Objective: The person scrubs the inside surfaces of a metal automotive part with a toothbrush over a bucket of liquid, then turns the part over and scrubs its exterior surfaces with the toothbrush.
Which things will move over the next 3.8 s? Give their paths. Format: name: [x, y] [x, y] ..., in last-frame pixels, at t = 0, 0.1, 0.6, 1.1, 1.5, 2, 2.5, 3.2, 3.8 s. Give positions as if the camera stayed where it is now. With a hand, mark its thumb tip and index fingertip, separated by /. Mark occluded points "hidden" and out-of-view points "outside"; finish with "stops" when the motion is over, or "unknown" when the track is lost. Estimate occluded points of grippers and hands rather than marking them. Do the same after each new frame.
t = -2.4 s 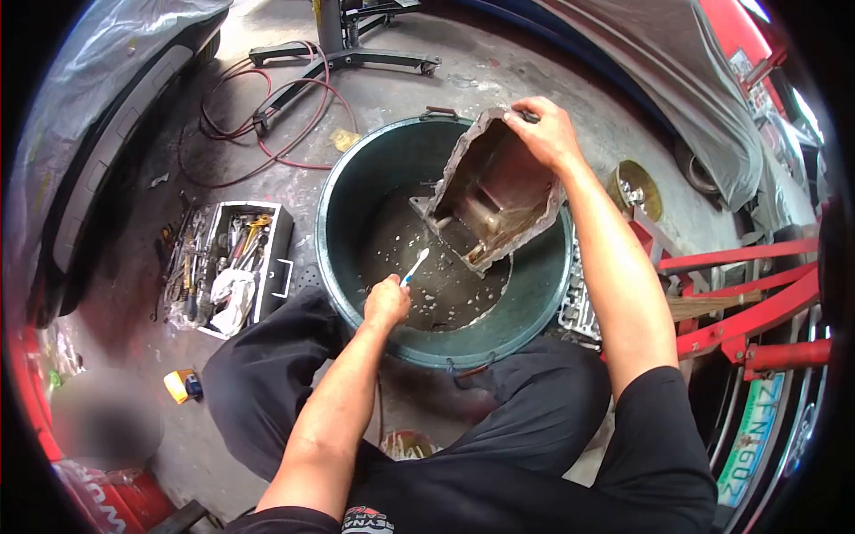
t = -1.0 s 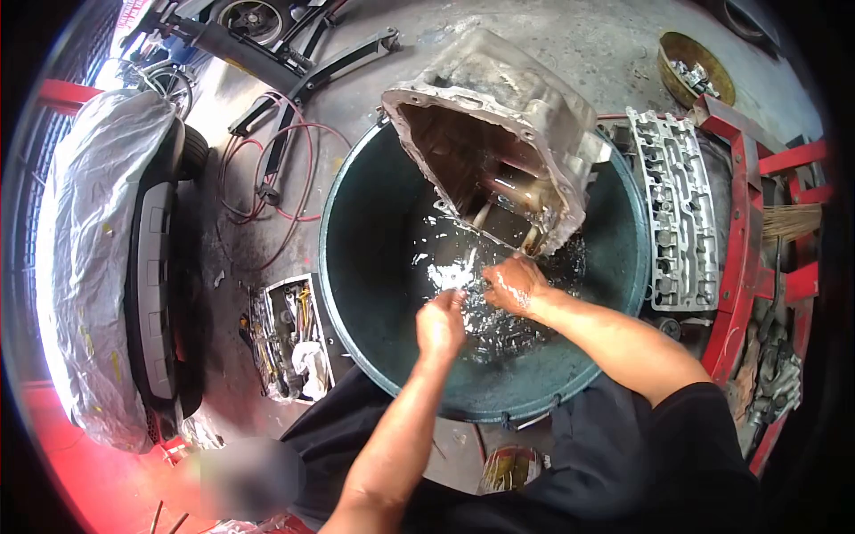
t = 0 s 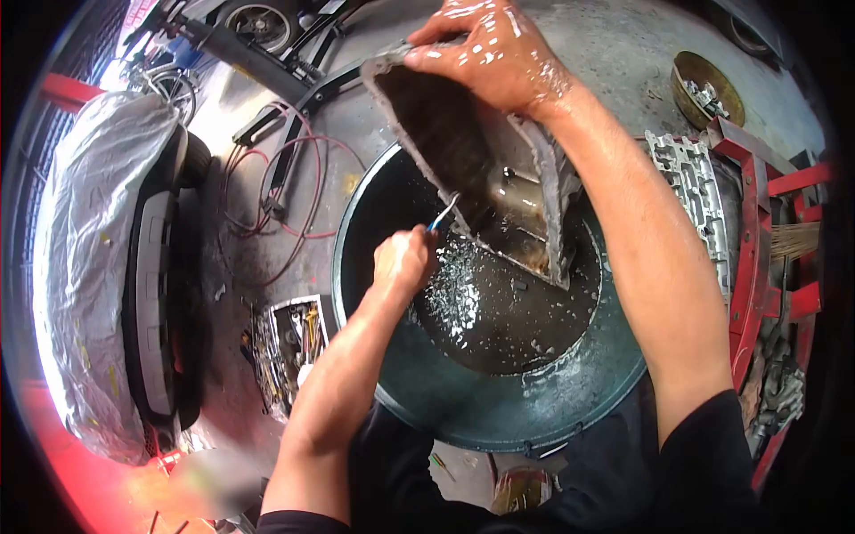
metal engine oil pan: [478, 163] [476, 164] [484, 167] [485, 164] [487, 155] [498, 139] [500, 146] [479, 167] [476, 164]
blue and white toothbrush: [441, 216] [422, 177] [458, 169] [453, 97] [454, 105] [501, 117] [492, 186] [482, 265] [439, 175]
left hand: [430, 231]/[416, 240] [420, 202]/[405, 214] [449, 179]/[439, 196] [459, 116]/[454, 127] [453, 137]/[449, 146] [501, 135]/[509, 157] [486, 204]/[473, 214] [470, 285]/[461, 285] [472, 203]/[477, 204]
right hand: [417, 52]/[427, 42] [427, 56]/[434, 48] [458, 38]/[457, 31] [459, 42]/[464, 40] [464, 39]/[468, 35] [476, 42]/[482, 32] [495, 41]/[498, 30] [460, 43]/[461, 38] [466, 47]/[461, 42]

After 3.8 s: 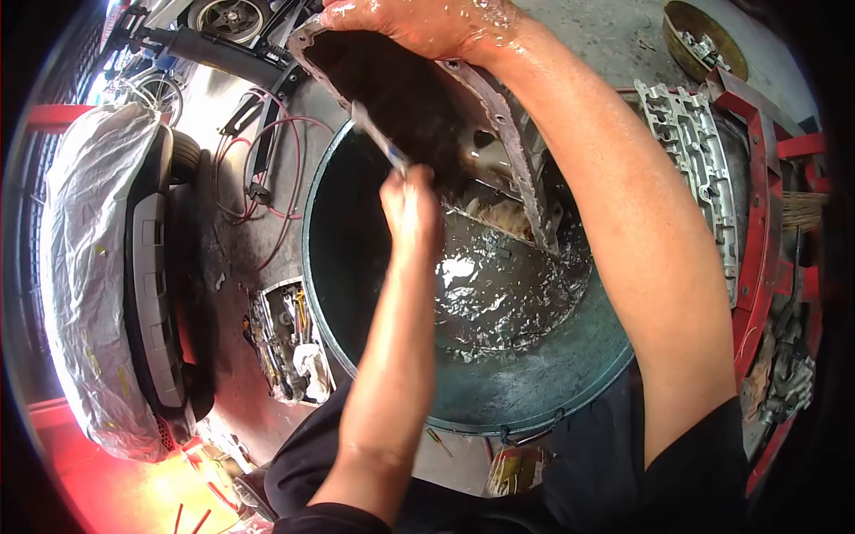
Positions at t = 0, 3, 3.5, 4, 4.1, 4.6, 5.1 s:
metal engine oil pan: [434, 127] hidden [440, 125] [456, 124] [446, 126] [451, 128] [440, 122]
blue and white toothbrush: [385, 144] hidden [428, 191] [439, 284] [417, 241] [422, 162] [442, 161]

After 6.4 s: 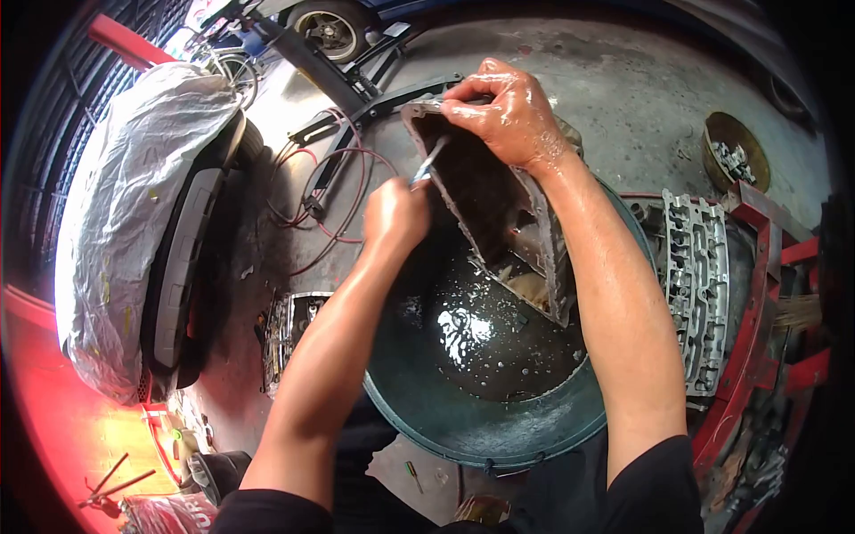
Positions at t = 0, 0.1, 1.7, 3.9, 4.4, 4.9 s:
metal engine oil pan: [497, 200] [500, 204] [514, 203] hidden hidden [504, 215]
blue and white toothbrush: [426, 164] [425, 166] [476, 309] hidden hidden [462, 232]
left hand: [424, 181]/[411, 198] [416, 184]/[403, 202] [484, 319]/[489, 323] unknown
right hand: [450, 109]/[458, 102] [456, 107]/[461, 98] [495, 117]/[498, 111] unknown

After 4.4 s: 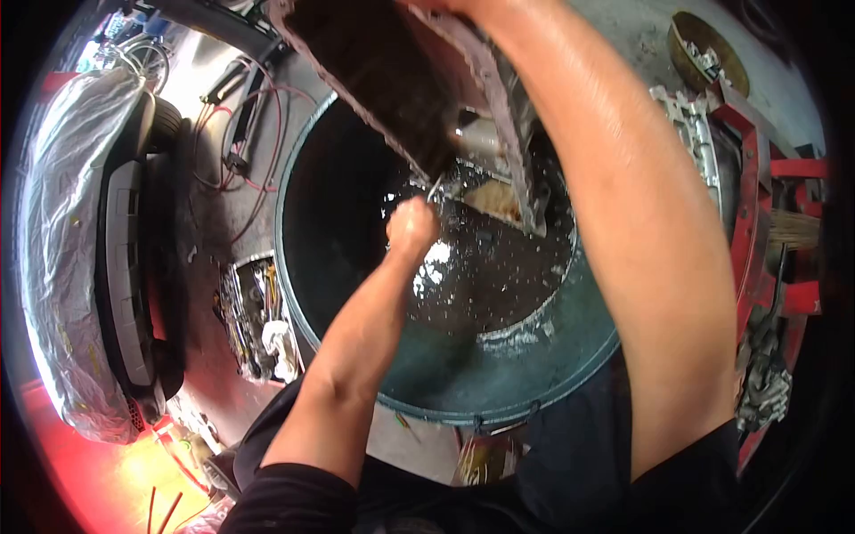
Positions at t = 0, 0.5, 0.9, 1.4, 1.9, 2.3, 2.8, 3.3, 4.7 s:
metal engine oil pan: hidden [426, 103] [431, 130] [410, 137] [383, 124] [349, 210] [276, 390] [294, 346] [424, 231]
blue and white toothbrush: hidden [374, 143] [430, 314] [430, 314] [430, 314] [385, 358] hidden hidden hidden

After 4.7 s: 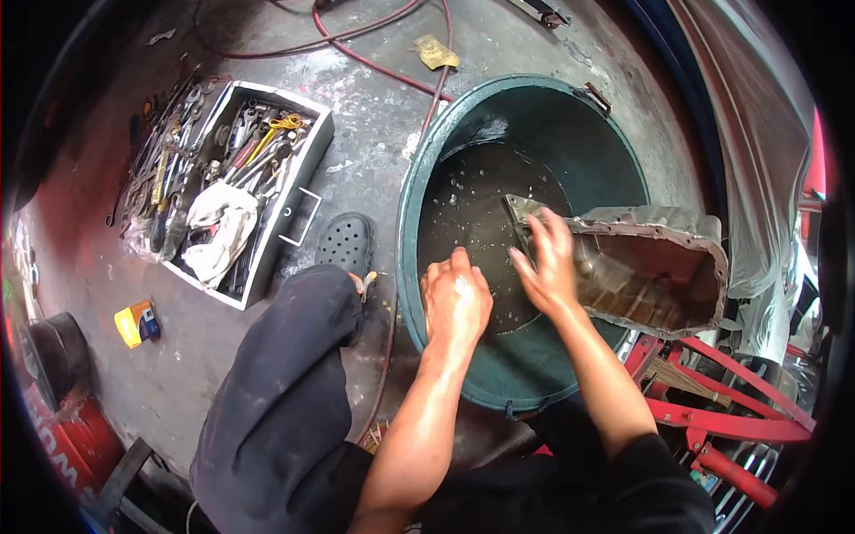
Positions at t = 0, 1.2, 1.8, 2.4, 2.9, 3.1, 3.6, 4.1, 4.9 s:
metal engine oil pan: [628, 267] [619, 267] [621, 256] [641, 289] [630, 289] [632, 291] [623, 285] [628, 290] [623, 294]
blue and white toothbrush: hidden [451, 317] [451, 317] [474, 317] [528, 202] [641, 272] [651, 286] [610, 279] [575, 292]
left hand: [473, 273]/[460, 253] [523, 298]/[510, 283] [589, 332]/[578, 265] [457, 300]/[451, 295] [519, 225]/[524, 227] [607, 279]/[593, 283] [620, 308]/[613, 286] [601, 286]/[587, 288] [573, 312]/[563, 291]
right hand: [519, 253]/[532, 217] [730, 260]/[713, 245] [721, 254]/[713, 238] [717, 323]/[709, 309] [714, 327]/[707, 315] [715, 323]/[708, 313] [716, 319]/[712, 314] [711, 306]/[720, 293] [698, 291]/[706, 272]

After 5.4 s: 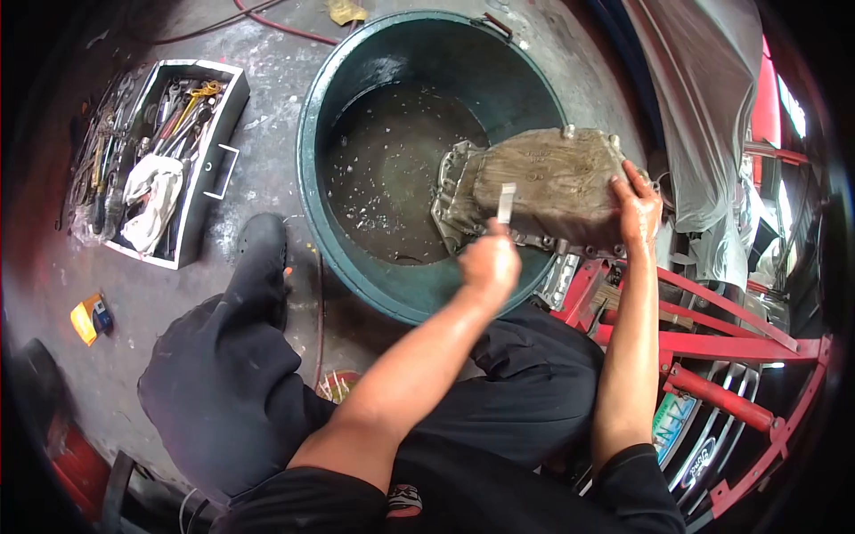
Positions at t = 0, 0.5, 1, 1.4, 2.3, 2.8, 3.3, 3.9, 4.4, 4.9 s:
metal engine oil pan: [545, 191] [542, 188] [547, 187] [562, 179] [564, 178] [546, 179] [535, 184] stops
blue and white toothbrush: [505, 208] [600, 199] [447, 120] [427, 147] [454, 167] [470, 156] [470, 206] [474, 230] [459, 211] hidden
left hand: [527, 237]/[513, 233] [564, 221]/[547, 222] [428, 137]/[422, 139] [428, 160]/[432, 163] [432, 176]/[425, 178] [464, 177]/[466, 189] [470, 230]/[470, 240] [479, 246]/[478, 254] [468, 231]/[470, 236] [474, 221]/[472, 202]
right hand: [617, 178]/[627, 163] [630, 171]/[626, 162] [636, 174]/[626, 162] [629, 172]/[626, 161] stops

